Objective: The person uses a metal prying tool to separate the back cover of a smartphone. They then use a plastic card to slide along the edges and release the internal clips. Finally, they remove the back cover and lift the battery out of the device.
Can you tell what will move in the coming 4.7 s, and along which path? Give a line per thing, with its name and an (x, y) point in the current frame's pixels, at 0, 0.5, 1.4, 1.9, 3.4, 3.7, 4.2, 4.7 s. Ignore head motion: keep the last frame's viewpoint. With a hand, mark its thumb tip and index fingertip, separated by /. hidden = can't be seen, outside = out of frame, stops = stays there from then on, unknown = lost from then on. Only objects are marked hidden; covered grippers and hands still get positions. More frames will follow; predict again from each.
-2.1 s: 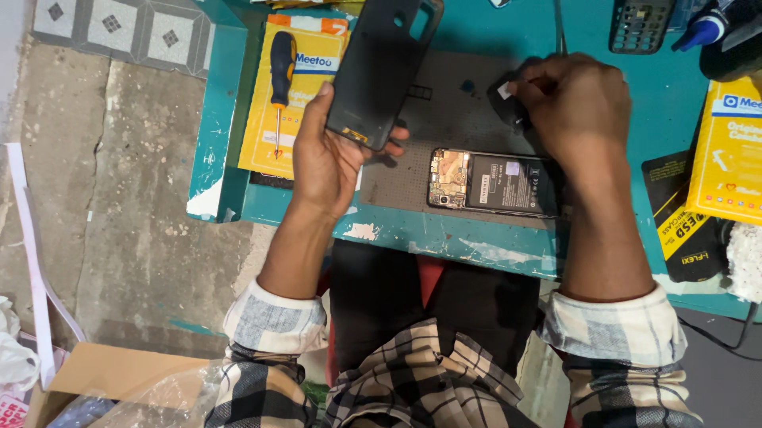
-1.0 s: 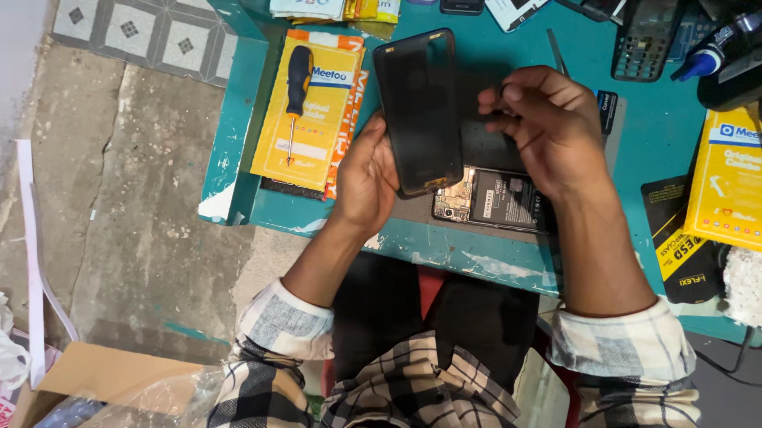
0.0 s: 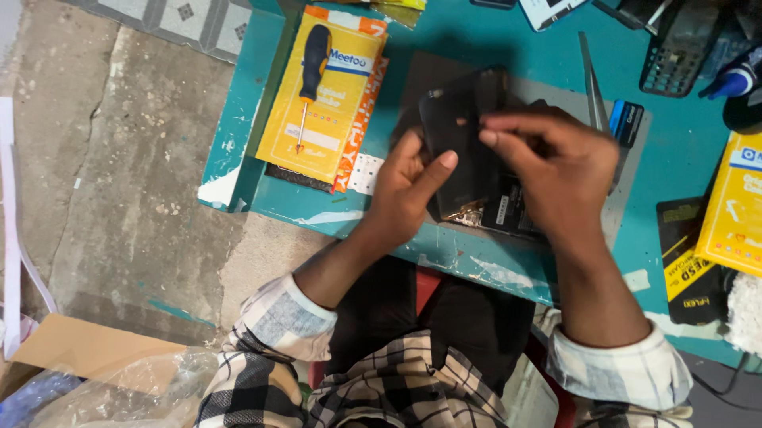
dark blue phone back cover: (464, 145) (481, 161) (468, 182) stops
small round fingerprint sensor: hidden (475, 147) (468, 170) (465, 171) (463, 165) (466, 160) (469, 166) (468, 170)
left hand: (448, 154)/(459, 125) (460, 177)/(467, 151) (458, 187)/(453, 171) (456, 185)/(445, 168) (453, 175)/(446, 163) (450, 170)/(455, 157) (457, 178)/(458, 168) (458, 180)/(452, 175)
right hand: (489, 134)/(497, 117) (473, 158)/(492, 146) (476, 174)/(493, 158) (471, 178)/(480, 166) (474, 166)/(483, 157) (483, 161)/(487, 155) (481, 166)/(487, 164) (475, 169)/(485, 169)

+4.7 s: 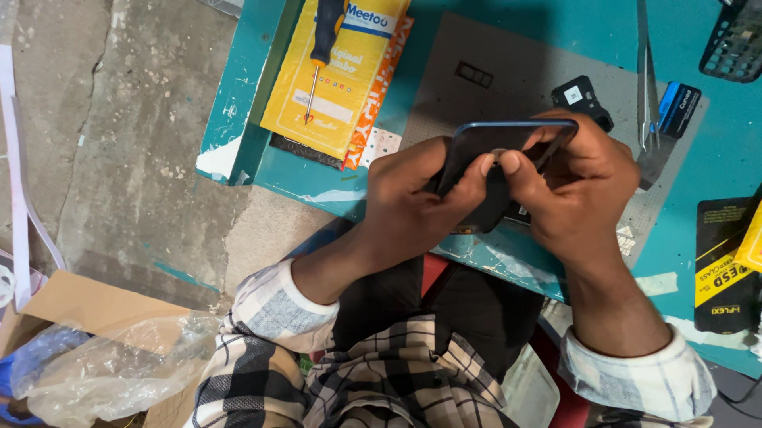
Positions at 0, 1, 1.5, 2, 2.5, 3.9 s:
dark blue phone back cover: (494, 170) (507, 166) (507, 174) (487, 172) (483, 154) (474, 130)
small round fingerprint sensor: (498, 155) hidden hidden (490, 143) (487, 125) hidden
left hand: (487, 166)/(480, 160) (489, 190)/(476, 169) (484, 188)/(473, 170) (477, 157)/(474, 156) (464, 142)/(477, 132) (447, 127)/(445, 132)
right hand: (506, 154)/(517, 155) (512, 164)/(518, 162) (503, 172)/(516, 170) (510, 155)/(512, 136) (503, 155)/(510, 124) (469, 174)/(528, 101)

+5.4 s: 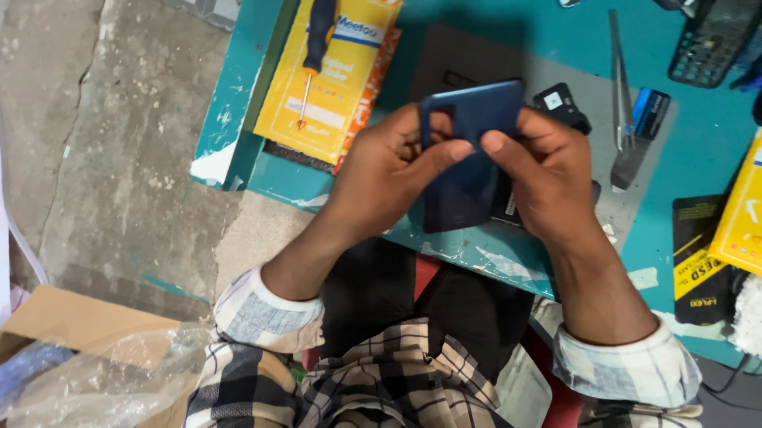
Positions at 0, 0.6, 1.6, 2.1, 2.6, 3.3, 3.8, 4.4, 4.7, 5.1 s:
dark blue phone back cover: (468, 155) (466, 75) (487, 44) (494, 54) stops
opened smartphone with exposed battery: (510, 202) (510, 202) (510, 202) (510, 202) (510, 202) (518, 191) (483, 169) (485, 176) stops
small black plastic shield with white sticker: (561, 108) (561, 112) (543, 72) (514, 68) stops
left hand: (470, 143)/(464, 130) (480, 106)/(495, 91) (472, 106)/(508, 70) (436, 121)/(454, 128) (457, 137)/(445, 136) (446, 174)/(435, 132) (458, 169)/(472, 176) (460, 166)/(476, 154) (472, 177)/(481, 145) (474, 173)/(480, 138)
right hand: (493, 137)/(482, 113) (540, 143)/(575, 77) (560, 81)/(583, 40) (644, 44)/(654, 22) (512, 192)/(519, 115) (503, 228)/(560, 141) (470, 212)/(550, 126) (517, 172)/(526, 129) stops

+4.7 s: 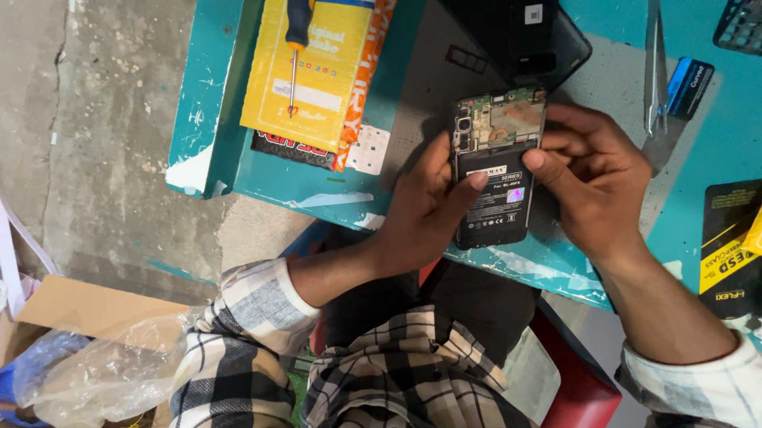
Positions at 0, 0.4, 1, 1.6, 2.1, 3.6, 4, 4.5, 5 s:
opened smartphone with exposed battery: (497, 168) (494, 169) (487, 172) (492, 173) (506, 153) (502, 151) (485, 133) (486, 133) (490, 130)
left hand: (481, 173)/(491, 133) (483, 169)/(490, 126) (474, 161)/(472, 97) (478, 176)/(479, 110) (476, 180)/(488, 135) (473, 177)/(484, 132) (457, 162)/(465, 116) stops
right hand: (534, 156)/(545, 111) (533, 156)/(541, 114) (523, 159)/(533, 119) (534, 149)/(536, 116) (545, 154)/(576, 107) (540, 159)/(563, 123) (530, 166)/(540, 121) stops

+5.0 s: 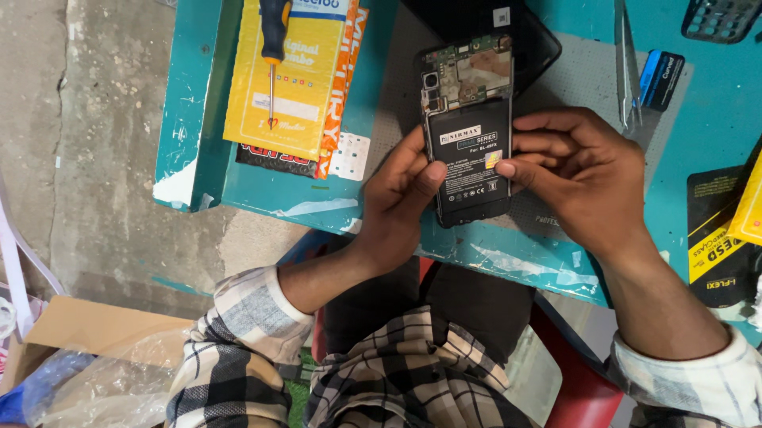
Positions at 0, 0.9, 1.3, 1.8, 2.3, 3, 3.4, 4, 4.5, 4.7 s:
opened smartphone with exposed battery: (468, 131) (435, 141) (432, 140) (435, 141) (437, 143) (438, 148) (441, 148) (447, 152) (435, 130) (436, 129)
black and yellow ESD tempered glass card: (720, 238) (720, 238) (720, 238) (715, 256) (668, 294) (702, 333) (630, 266) (671, 184) (635, 80) (620, 102)
left hand: (436, 166)/(447, 119) (409, 174)/(417, 131) (407, 171)/(415, 127) (408, 173)/(417, 129) (410, 174)/(421, 134) (415, 174)/(420, 135) (420, 175)/(425, 136) (439, 175)/(434, 140) (431, 160)/(428, 126) (434, 163)/(429, 129)
right hand: (509, 163)/(520, 122) (693, 68)/(711, 68) outside (643, 304)/(705, 300) (626, 321)/(705, 332) (688, 357)/outside (623, 251)/outside (562, 202)/(572, 179) (519, 138)/(520, 132) (510, 149)/(519, 144)

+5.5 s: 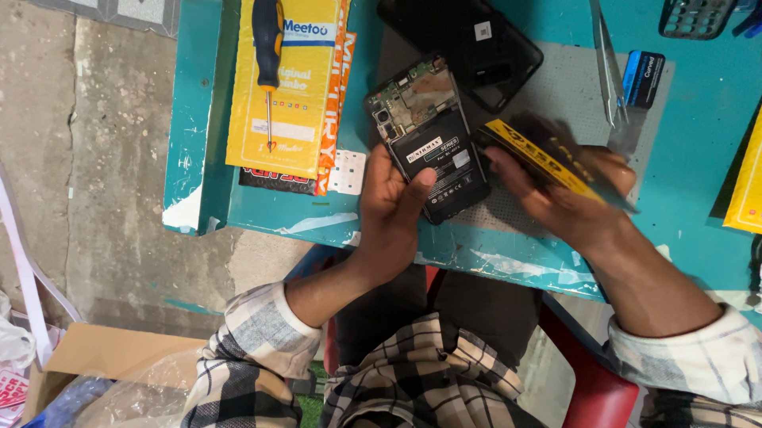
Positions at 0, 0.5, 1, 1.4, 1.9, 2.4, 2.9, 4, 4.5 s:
black and yellow ESD tempered glass card: (557, 160) (564, 159) (524, 171) (532, 174) (464, 209) (575, 133) (601, 100) (582, 151) (565, 150)
right hand: (499, 157)/(521, 127) (496, 162)/(509, 135) (493, 161)/(509, 146) (487, 156)/(502, 143) (472, 170)/(487, 158) (489, 155)/(501, 145) (499, 146)/(503, 134) (487, 157)/(510, 133) (487, 145)/(498, 124)

